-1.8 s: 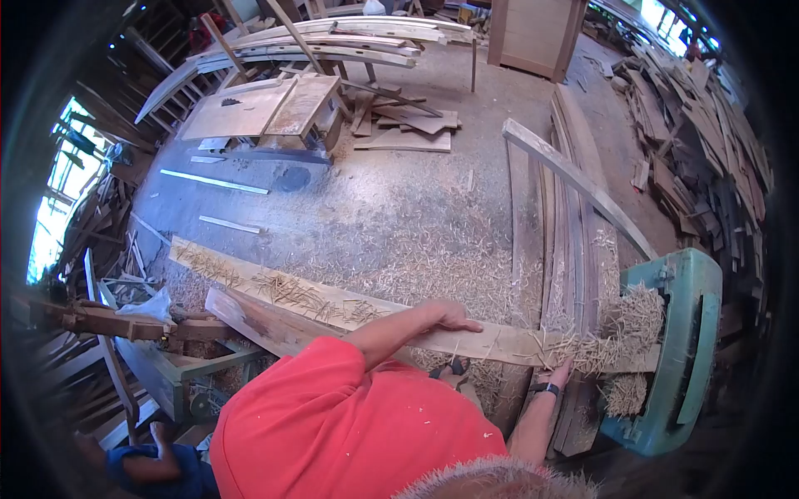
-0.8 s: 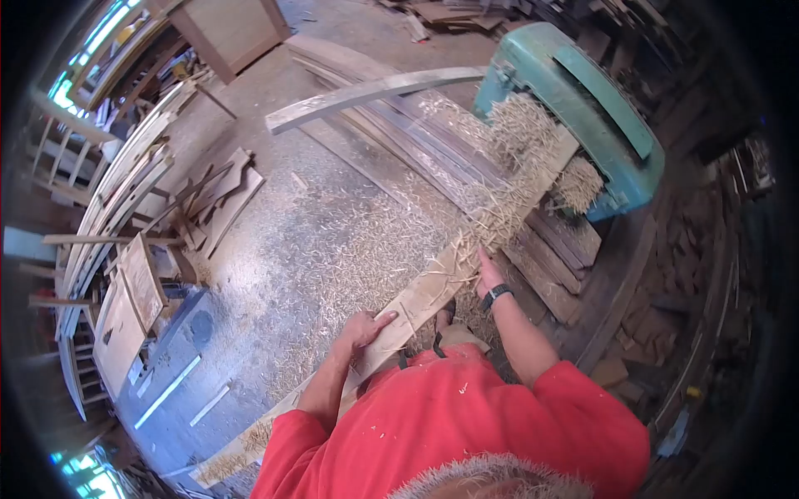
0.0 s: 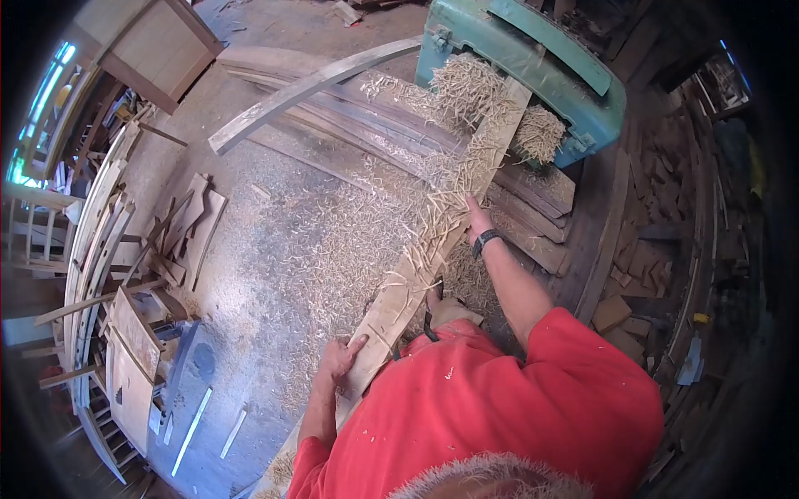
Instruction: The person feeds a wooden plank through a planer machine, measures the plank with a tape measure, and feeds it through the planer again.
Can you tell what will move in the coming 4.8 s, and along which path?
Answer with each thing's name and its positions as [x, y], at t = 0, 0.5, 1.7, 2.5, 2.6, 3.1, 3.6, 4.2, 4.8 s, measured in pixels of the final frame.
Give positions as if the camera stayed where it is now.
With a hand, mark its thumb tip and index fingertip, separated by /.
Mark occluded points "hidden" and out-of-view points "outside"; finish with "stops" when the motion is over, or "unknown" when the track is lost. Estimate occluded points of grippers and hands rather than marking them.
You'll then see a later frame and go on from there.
long wide wooden plank: [418, 268] [420, 263] [419, 268] [396, 278] [393, 281] [416, 258] [464, 217] [478, 184] [514, 180]
left hand: [365, 337]/[355, 348] [374, 326]/[366, 336] [363, 334]/[354, 349] [318, 371]/[315, 381] [316, 371]/[314, 380] [337, 341]/[351, 340] [375, 286]/[384, 288] [440, 203]/[433, 212] [375, 260]/[373, 270]
right hand: [468, 195]/[462, 203] [459, 210]/[459, 222] [469, 190]/[455, 187] [427, 236]/[418, 232] [426, 238]/[421, 232] [473, 205]/[459, 190] [551, 130]/[527, 116] [413, 287]/[411, 277] [447, 251]/[447, 234]

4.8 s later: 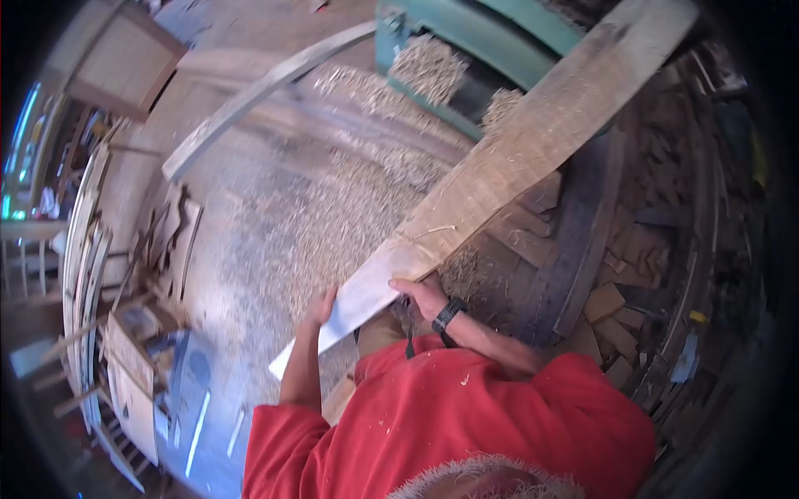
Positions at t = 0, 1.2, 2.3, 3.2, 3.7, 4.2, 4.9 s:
long wide wooden plank: [481, 187] [490, 92] outside [595, 43] [592, 37] [512, 4] [531, 11]
left hand: [331, 283]/[333, 289] [430, 405]/[372, 298] outside [615, 49]/[579, 19] [612, 30]/[581, 19] [525, 2]/[500, 5] [561, 16]/[539, 19]
right hand: [394, 284]/[396, 262] [541, 68]/[506, 63] [569, 267]/[557, 268] [611, 352]/[607, 352] [632, 341]/[629, 340] [703, 165]/[701, 162] [685, 225]/[684, 228]

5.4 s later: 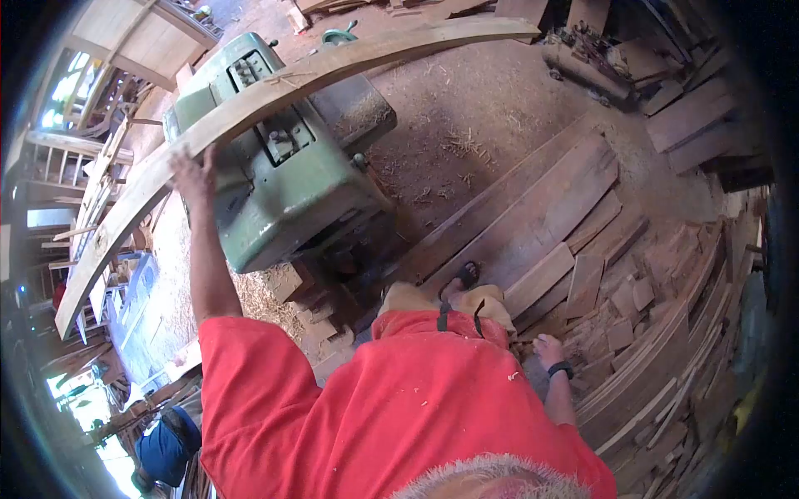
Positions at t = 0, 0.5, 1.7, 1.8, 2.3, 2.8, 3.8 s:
long wide wooden plank: [218, 125] [283, 88] [441, 29] [447, 25] [412, 53] [443, 51] [466, 48]
left hand: [212, 149]/[182, 145] [231, 110]/[217, 120] [500, 32]/[487, 43] [504, 28]/[497, 42] [496, 28]/[496, 40] [502, 35]/[503, 46] [513, 27]/[510, 40]
right hand: [534, 341]/[537, 335] [565, 151]/[567, 148] [552, 77]/[559, 90] [555, 74]/[564, 86] [580, 55]/[582, 59] [567, 28]/[563, 28] outside

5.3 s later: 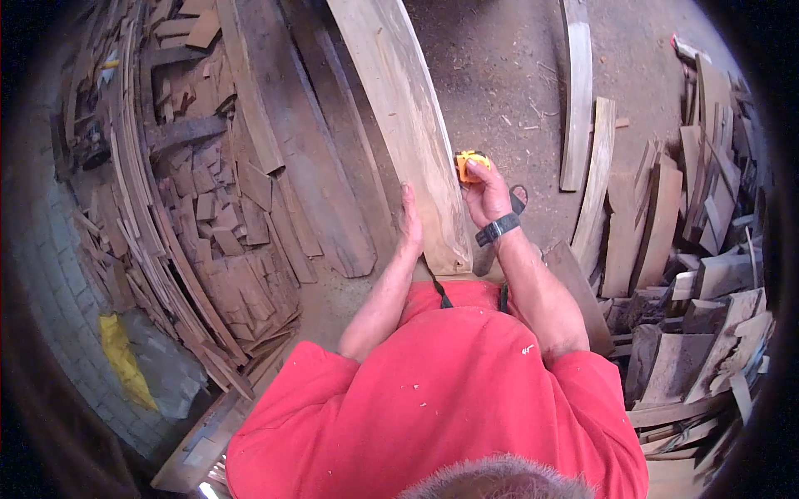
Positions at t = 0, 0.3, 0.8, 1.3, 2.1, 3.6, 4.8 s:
long wide wooden plank: [399, 94] [391, 90] [377, 89] [378, 58] [366, 90] [354, 43] [354, 41]
yellow-orange tape measure: [471, 166] [455, 174] [427, 199] [324, 131] [391, 89] [407, 54] [543, 145]
left hand: [400, 188]/[409, 190] [393, 178]/[401, 188] [370, 179]/[407, 174] [387, 173]/[425, 176] [390, 185]/[408, 194] [369, 174]/[409, 165] [369, 166]/[375, 168]
right hand: [473, 162]/[470, 155] [454, 170]/[452, 163] [417, 203]/[417, 186] [334, 137]/[315, 119] [396, 102]/[380, 84] [386, 66]/[385, 47] [539, 125]/[538, 123]

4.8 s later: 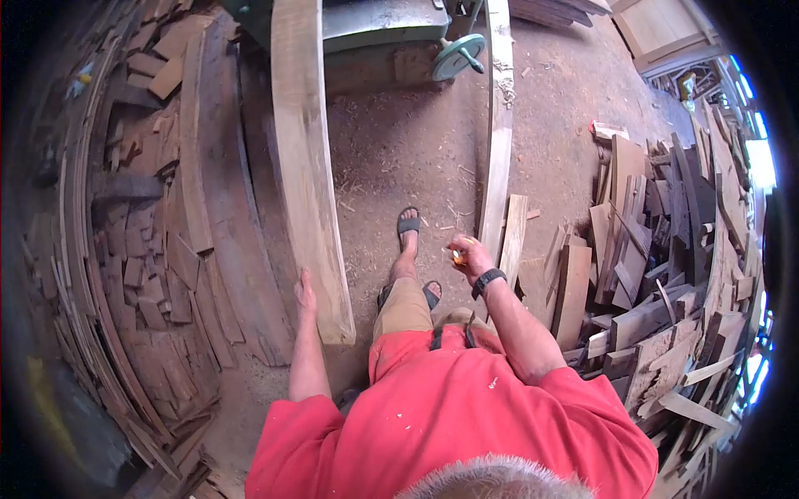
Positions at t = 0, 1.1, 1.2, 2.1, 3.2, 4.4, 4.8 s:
long wide wooden plank: [302, 143] [294, 13] [322, 0] stops
pale curved wooden plank: [501, 87] [501, 87] [501, 87] [485, 75] [497, 83] [494, 92] [492, 92]
yellow-orange tape measure: [458, 257] [575, 199] [581, 177] [588, 134] [495, 26] [523, 33] [522, 33]
left hand: [304, 271]/[306, 271] [316, 101]/[298, 104] [398, 60]/[386, 60] [500, 47]/[481, 45] [515, 69]/[502, 62] stops
right hand: [456, 240]/[456, 237] [577, 182]/[575, 187] [581, 164]/[579, 169] [582, 130]/[581, 133] [496, 28]/[495, 23] [522, 35]/[518, 31] [522, 35]/[517, 32]

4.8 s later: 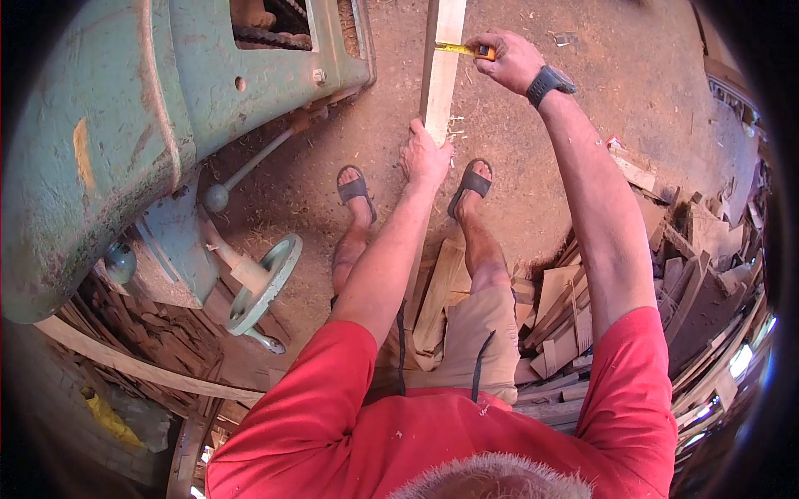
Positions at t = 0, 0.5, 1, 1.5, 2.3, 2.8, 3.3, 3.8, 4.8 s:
pale curved wooden plank: [438, 100] [438, 102] [434, 104] [431, 123] [433, 130] [431, 131] [437, 97] [417, 77] [192, 330]
yellow-orange tape measure: [484, 51] [483, 47] [461, 115] [466, 107] [465, 115] [465, 113] [495, 162] [342, 280] [162, 424]
left hand: [446, 143]/[419, 127] [445, 143]/[419, 126] [444, 144]/[418, 127] [442, 145]/[417, 124] [445, 147]/[417, 127] [444, 147]/[417, 127] [451, 144]/[419, 116] [412, 294]/[402, 278] [158, 422]/[148, 412]
right hand: [481, 59]/[473, 45] [477, 56]/[470, 43] [457, 125]/[452, 115] [464, 120]/[458, 109] [461, 128]/[457, 118] [462, 128]/[457, 118] [484, 164]/[489, 148] [519, 317]/[518, 316] [244, 328]/[219, 329]

